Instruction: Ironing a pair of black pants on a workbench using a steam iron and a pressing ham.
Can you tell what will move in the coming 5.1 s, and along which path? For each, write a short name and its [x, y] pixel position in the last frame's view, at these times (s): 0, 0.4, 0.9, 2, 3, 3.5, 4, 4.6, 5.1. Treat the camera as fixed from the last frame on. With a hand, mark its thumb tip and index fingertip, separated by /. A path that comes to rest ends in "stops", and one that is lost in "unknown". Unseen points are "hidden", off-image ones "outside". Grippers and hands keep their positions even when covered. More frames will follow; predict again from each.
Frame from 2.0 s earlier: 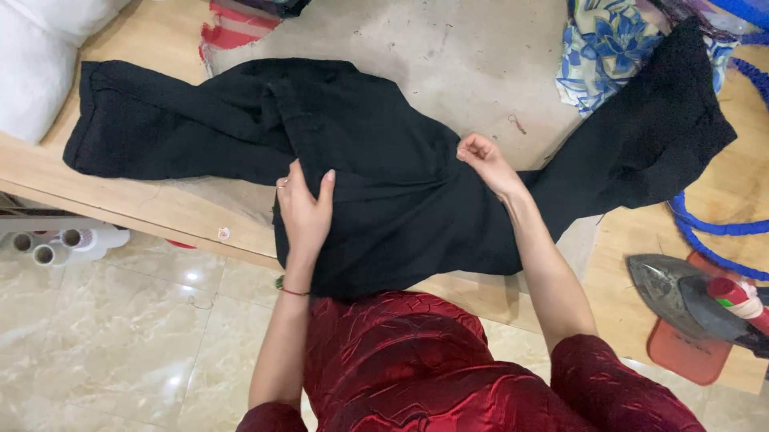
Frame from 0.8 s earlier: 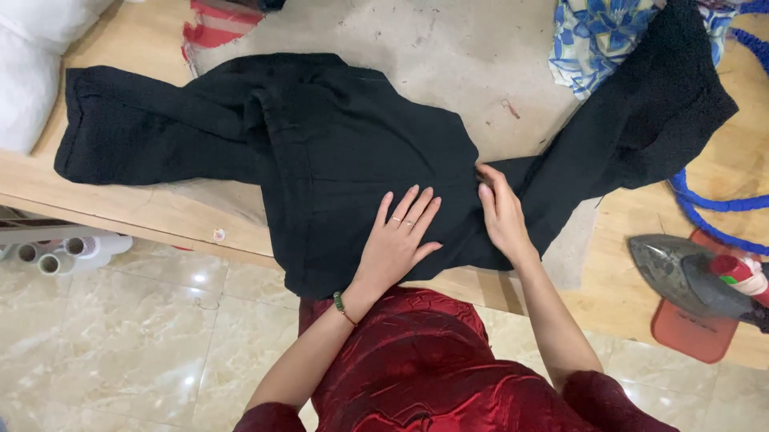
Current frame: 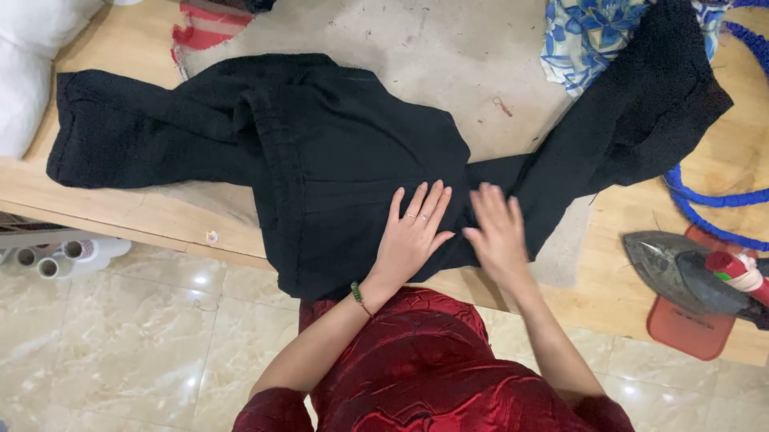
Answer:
steam iron with red-tipped handle: [690, 275] [690, 275] [624, 279] [423, 230] [469, 232] [541, 247] [528, 237] [453, 237] [323, 229]
left hand: [454, 234]/[451, 191] [448, 226]/[431, 192] [448, 232]/[443, 195] [283, 201]/[264, 188] [277, 200]/[282, 202] [270, 196]/[278, 199] [279, 198]/[278, 205] [275, 201]/[279, 200] [277, 206]/[277, 200]
right hand: [471, 223]/[481, 190] [696, 280]/[741, 246] [653, 270]/[676, 234] [423, 222]/[439, 197] [473, 222]/[504, 202] [549, 226]/[579, 213] [542, 200]/[561, 206] [462, 226]/[475, 189] [329, 216]/[349, 190]

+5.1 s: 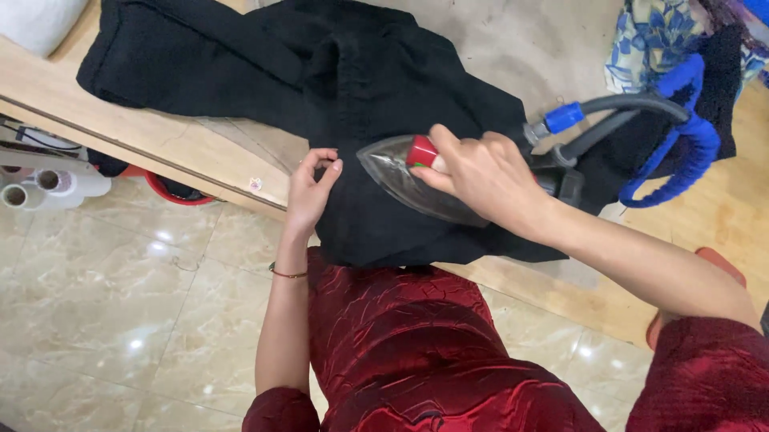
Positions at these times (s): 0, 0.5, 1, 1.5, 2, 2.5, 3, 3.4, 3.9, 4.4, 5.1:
black pants: [415, 120] [415, 120] [415, 120] [420, 148] [412, 148] [413, 150] [433, 143] [436, 139] [445, 132] [444, 133] [451, 131]
steam iron with red-tipped handle: [445, 180] [533, 202] [607, 222] [690, 310] [709, 300] [715, 297] stops
left hand: [338, 159]/[337, 154] [338, 161]/[338, 158] [335, 157]/[334, 154] [347, 143]/[334, 144] [295, 145]/[285, 144] [338, 167]/[325, 169] [345, 171]/[333, 153] [320, 144]/[286, 131] [498, 179]/[495, 150] [500, 182]/[495, 156] [530, 203]/[531, 164]
right hand: [417, 174]/[441, 152] [528, 196]/[559, 181] [614, 215]/[639, 205] [739, 287]/[733, 297] [760, 267]/[754, 273] [507, 150]/[502, 151] [521, 121]/[521, 126] [541, 158]/[542, 139] [541, 139]/[530, 142] [544, 157]/[542, 147] [538, 173]/[539, 146]

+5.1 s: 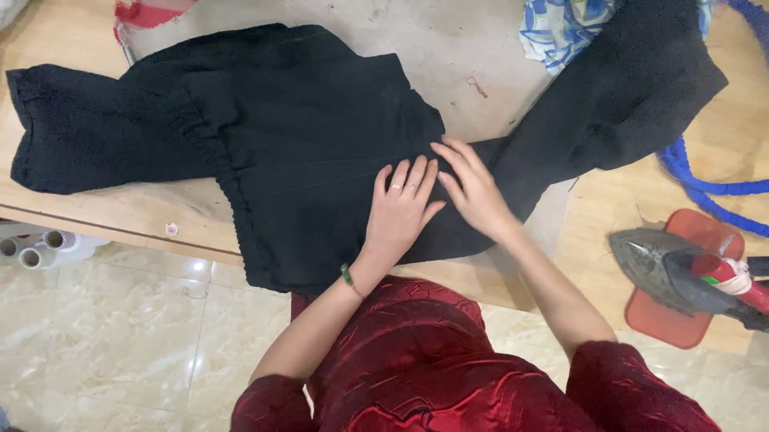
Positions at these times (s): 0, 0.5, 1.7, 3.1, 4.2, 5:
steam iron with red-tipped handle: [676, 272] [676, 272] [676, 272] [662, 270] [511, 184] [529, 181]
left hand: [444, 204]/[434, 165] [438, 218]/[426, 171] [423, 176]/[417, 165] [389, 222]/[427, 182] [389, 224]/[399, 198] [403, 238]/[369, 205]
right hand: [441, 173]/[434, 146] [447, 256]/[449, 231] [435, 166]/[433, 159] [676, 272]/[701, 241] [512, 179]/[528, 160] [531, 175]/[560, 154]

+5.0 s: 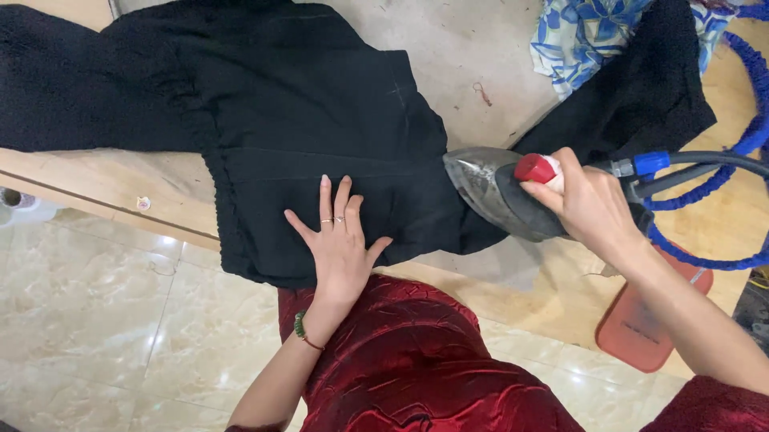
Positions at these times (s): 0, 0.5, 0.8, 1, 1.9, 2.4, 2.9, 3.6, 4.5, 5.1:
black pants: [336, 138] [336, 138] [336, 138] [336, 138] [336, 138] [336, 138] [331, 141] [335, 149] [363, 152] [353, 155]
steam iron with red-tipped handle: [529, 194] [525, 200] [522, 200] [526, 201] [551, 211] [663, 304] [653, 300] stops
left hand: [390, 236]/[360, 198] [389, 236]/[358, 198] [385, 241]/[360, 198] [386, 240]/[360, 198] [389, 239]/[360, 199] [337, 214]/[307, 187] [234, 203]/[205, 189] [285, 241]/[247, 201] [230, 180]/[241, 164] [182, 169]/[179, 165]
right hand: [526, 187]/[557, 169] [531, 174]/[555, 175] [529, 171]/[546, 166] [532, 181]/[551, 172] [559, 193]/[580, 186] [706, 292]/[703, 289] unknown

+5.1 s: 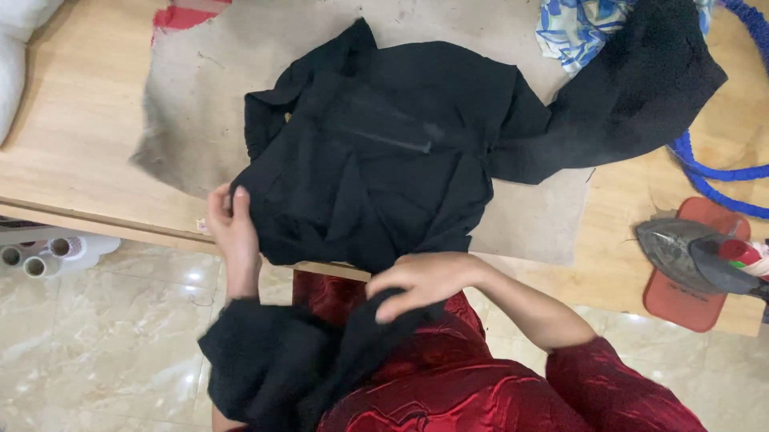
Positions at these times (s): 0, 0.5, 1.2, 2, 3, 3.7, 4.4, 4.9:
steam iron with red-tipped handle: [699, 257] [699, 257] [699, 257] [699, 257] [699, 257] [699, 257] [699, 257] [661, 258]
left hand: [237, 192]/[234, 189] [447, 232]/[456, 188] [451, 221]/[445, 207] [465, 200]/[448, 157] [464, 216]/[441, 147] [472, 191]/[446, 153] [477, 207]/[479, 160] [472, 213]/[476, 164]
right hand: [380, 317]/[360, 309] [433, 270]/[422, 260] [469, 160]/[472, 154] [429, 127]/[442, 118] [535, 94]/[542, 73] [449, 219]/[450, 194] [701, 272]/[754, 231] [678, 255]/[710, 225]

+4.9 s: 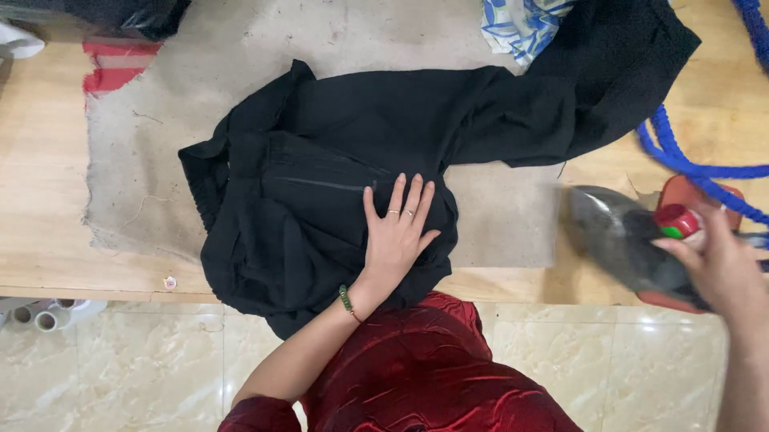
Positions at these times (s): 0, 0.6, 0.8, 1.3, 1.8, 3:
steam iron with red-tipped handle: [643, 246] [511, 231] [502, 231] [463, 226] [490, 224] [686, 248]
left hand: [437, 229]/[430, 182] [436, 232]/[417, 184] [429, 234]/[395, 182] [418, 236]/[379, 177] [404, 213]/[379, 178] [233, 238]/[218, 221]
right hand: [660, 243]/[690, 207] [513, 217]/[530, 192] [506, 215]/[524, 190] [466, 205]/[482, 176] [493, 207]/[511, 178] [749, 208]/[743, 223]

